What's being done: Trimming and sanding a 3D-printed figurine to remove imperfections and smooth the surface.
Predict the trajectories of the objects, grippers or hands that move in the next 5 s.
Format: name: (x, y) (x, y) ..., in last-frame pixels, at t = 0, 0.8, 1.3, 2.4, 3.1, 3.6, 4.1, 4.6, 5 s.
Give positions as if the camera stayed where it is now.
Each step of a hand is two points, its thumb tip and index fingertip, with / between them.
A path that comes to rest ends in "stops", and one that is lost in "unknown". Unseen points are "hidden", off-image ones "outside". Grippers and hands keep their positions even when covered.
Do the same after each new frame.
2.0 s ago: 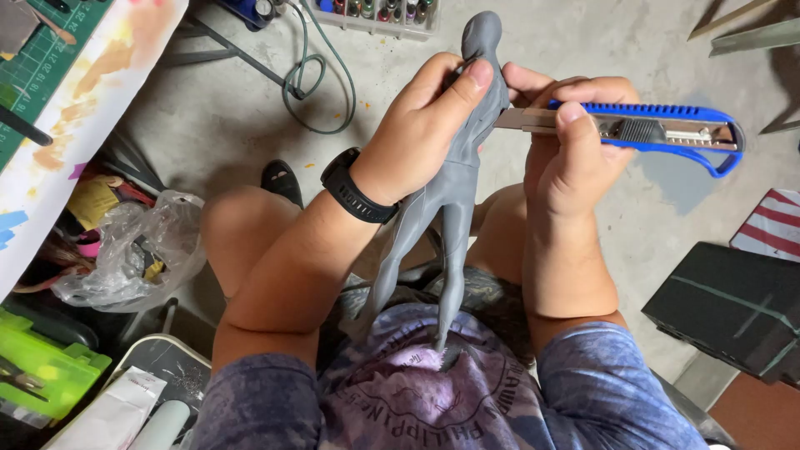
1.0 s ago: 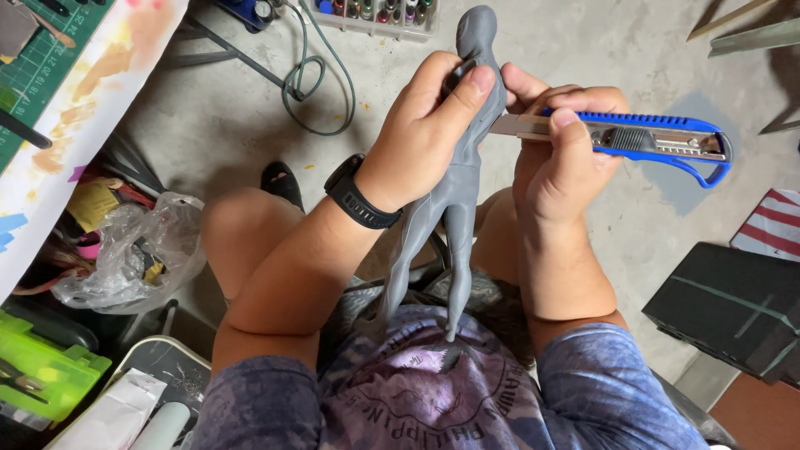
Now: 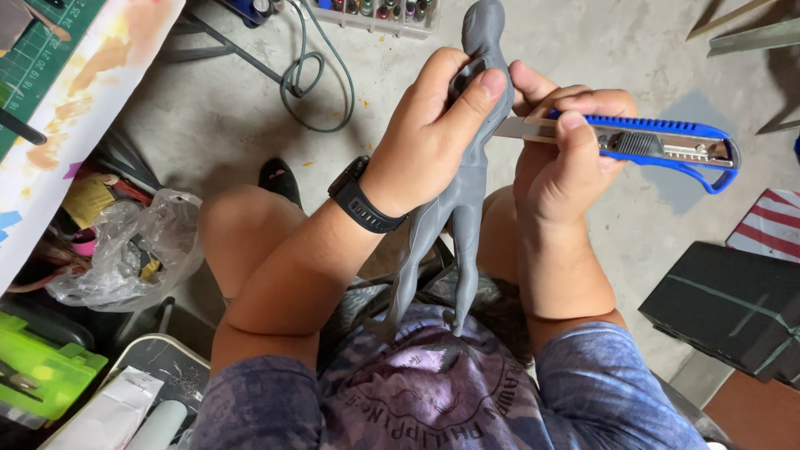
blue utility knife: (628, 141) (622, 143) (616, 137) (624, 144) (653, 173) (641, 167) (626, 166) (637, 164) (634, 168)
left hand: (493, 79)/(486, 91) (491, 77)/(482, 90) (491, 75)/(489, 85) (492, 77)/(482, 90) (477, 68)/(510, 84) (477, 69)/(497, 79) (473, 70)/(487, 80) (475, 69)/(495, 75) (474, 66)/(496, 72)
right hand: (569, 115)/(572, 110) (565, 117)/(565, 113) (564, 114)/(560, 113) (570, 114)/(570, 111) (593, 133)/(594, 129) (584, 125)/(587, 122) (561, 127)/(566, 126) (579, 127)/(581, 123) (576, 128)/(578, 125)

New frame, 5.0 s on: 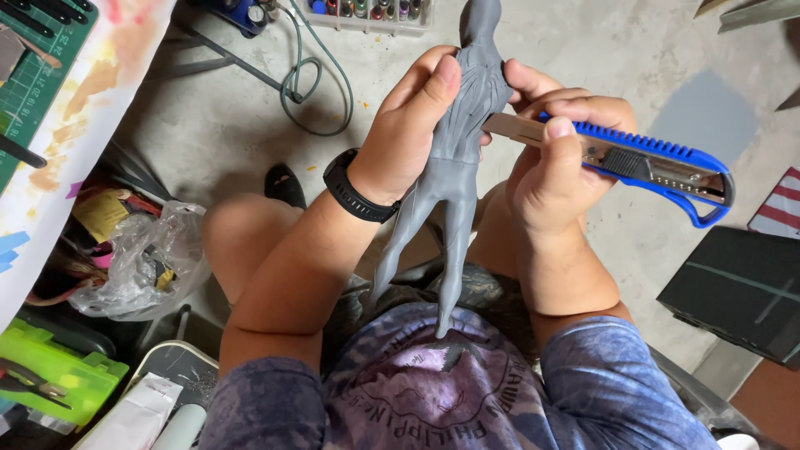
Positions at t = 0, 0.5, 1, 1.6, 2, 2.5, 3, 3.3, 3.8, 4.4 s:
gray 3D-printed figurine: (452, 161) (454, 160) (454, 160) (449, 152) (445, 154) (444, 147) (430, 133) (408, 117) (399, 120) (412, 91)
blue utility knife: (620, 156) (619, 158) (622, 146) (617, 126) (616, 119) (596, 95) (580, 80) (574, 71) (569, 75) (583, 69)
left hand: (452, 63)/(478, 67) (451, 60)/(479, 66) (449, 57)/(477, 77) (436, 57)/(477, 60) (433, 57)/(475, 58) (465, 124)/(456, 38) (454, 97)/(417, 17) (358, 16)/(418, 38) (351, 39)/(401, 13) (440, 101)/(415, 21)
right hand: (558, 119)/(562, 116) (559, 124)/(560, 115) (566, 114)/(563, 106) (578, 108)/(569, 95) (587, 102)/(572, 89) (566, 78)/(553, 73) (558, 66)/(541, 62) (556, 56)/(538, 60) (546, 61)/(531, 64) (564, 52)/(549, 57)

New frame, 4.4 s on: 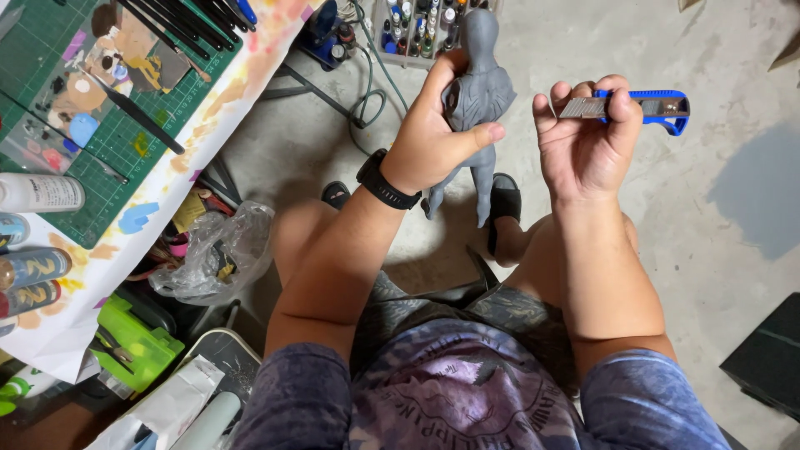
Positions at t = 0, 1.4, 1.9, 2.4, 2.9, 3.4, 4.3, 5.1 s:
gray 3D-printed figurine: (475, 117) (469, 152) (469, 152) (469, 149) (478, 158) (499, 184) stops
blue utility knife: (638, 108) (636, 107) (636, 109) (635, 111) (655, 131) (669, 179) (657, 174) (651, 171)
left hand: (500, 128)/(484, 59) (450, 85)/(486, 70) (452, 88)/(483, 68) (451, 82)/(482, 62) (466, 90)/(493, 70) (495, 121)/(524, 99) (495, 118)/(517, 97) (492, 114)/(514, 94)
right hand: (620, 91)/(605, 95) (617, 93)/(604, 94) (616, 93)/(603, 99) (617, 98)/(600, 98) (632, 115)/(616, 109) (614, 149)/(623, 136) (594, 142)/(602, 134) (594, 140)/(604, 130)

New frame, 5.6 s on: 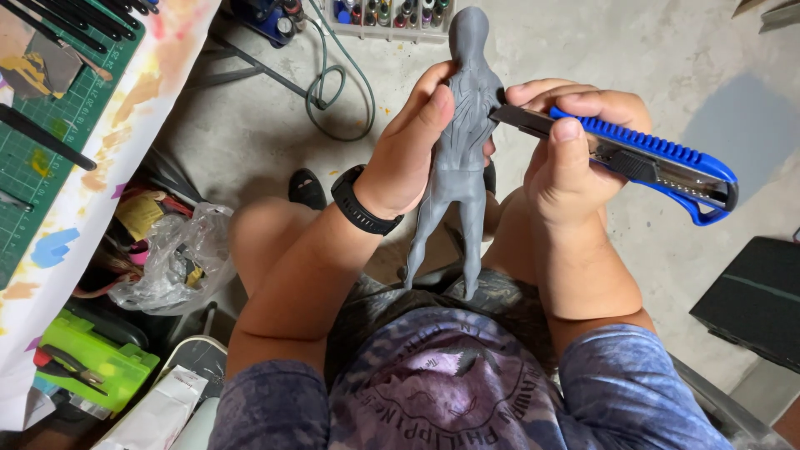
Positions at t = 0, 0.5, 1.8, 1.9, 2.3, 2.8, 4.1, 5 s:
blue utility knife: (622, 151) (618, 154) (619, 144) (616, 146) (614, 155) (588, 164) (589, 158) (591, 157)
right hand: (564, 122)/(573, 107) (555, 121)/(566, 108) (559, 114)/(569, 102) (552, 115)/(564, 103) (559, 128)/(564, 111) (528, 142)/(534, 116) (529, 135)/(535, 112) (533, 132)/(541, 112)

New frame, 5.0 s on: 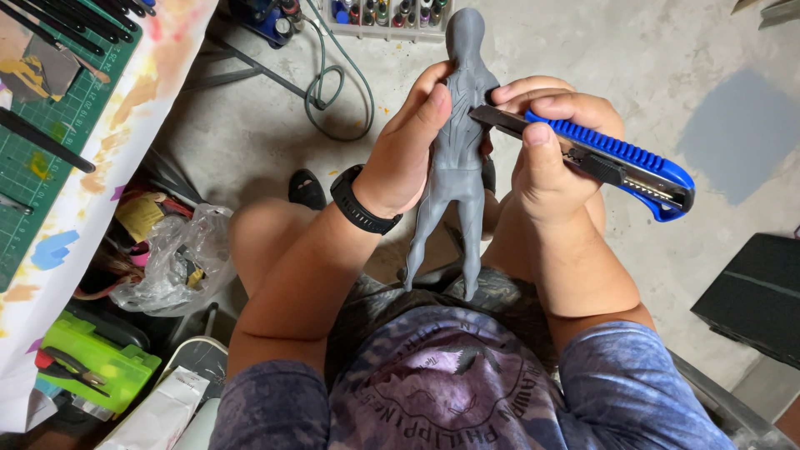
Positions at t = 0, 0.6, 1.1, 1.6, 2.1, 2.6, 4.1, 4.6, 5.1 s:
blue utility knife: (590, 154) (590, 154) (589, 157) (592, 153) (594, 147) (595, 148) (607, 122) (606, 106) (611, 97)
left hand: (443, 87)/(467, 62) (443, 87)/(466, 63) (442, 89)/(465, 64) (443, 88)/(467, 63) (447, 93)/(464, 64) (454, 98)/(469, 63) (443, 87)/(464, 63) (451, 95)/(464, 65) (477, 96)/(473, 62)
right hand: (532, 129)/(539, 109) (530, 128)/(535, 110) (529, 129)/(538, 111) (533, 130)/(540, 110) (539, 122)/(545, 103) (534, 118)/(542, 105) (557, 99)/(559, 85) (564, 86)/(560, 74) (582, 75)/(565, 67)

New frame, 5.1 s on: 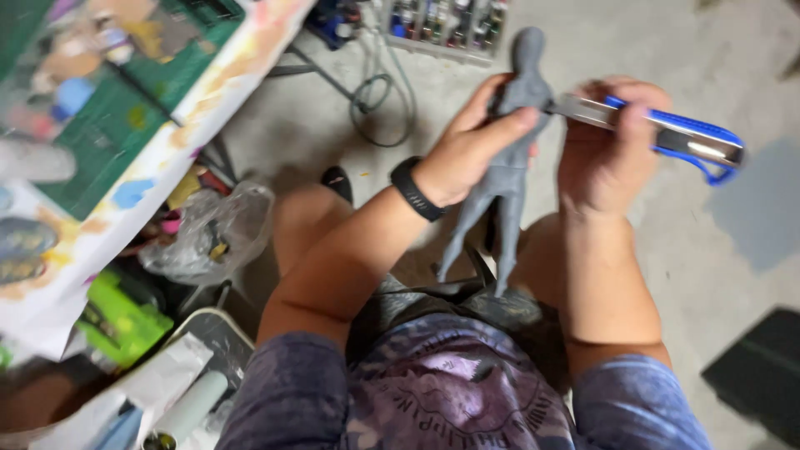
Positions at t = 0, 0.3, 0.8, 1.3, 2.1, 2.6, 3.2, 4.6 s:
gray 3D-printed figurine: (508, 169) (488, 158) (421, 177) (399, 211) (387, 194) (399, 163) (391, 141) (423, 157)
blue utility knife: (658, 130) (702, 166) (563, 80) (479, 60) (538, 61) (544, 70) (557, 89) outside
left hand: (530, 117)/(528, 87) (503, 75)/(512, 82) (444, 149)/(471, 98) (390, 174)/(446, 143) (356, 107)/(407, 112) (370, 98)/(424, 90) (311, 54)/(398, 49) (404, 68)/(414, 85)
right hand: (633, 108)/(616, 100) (678, 124)/(696, 112) (566, 54)/(573, 11) (516, 75)/(588, 17) (529, 81)/(526, 58) (542, 93)/(528, 89) (546, 102)/(539, 95) (297, 21)/outside

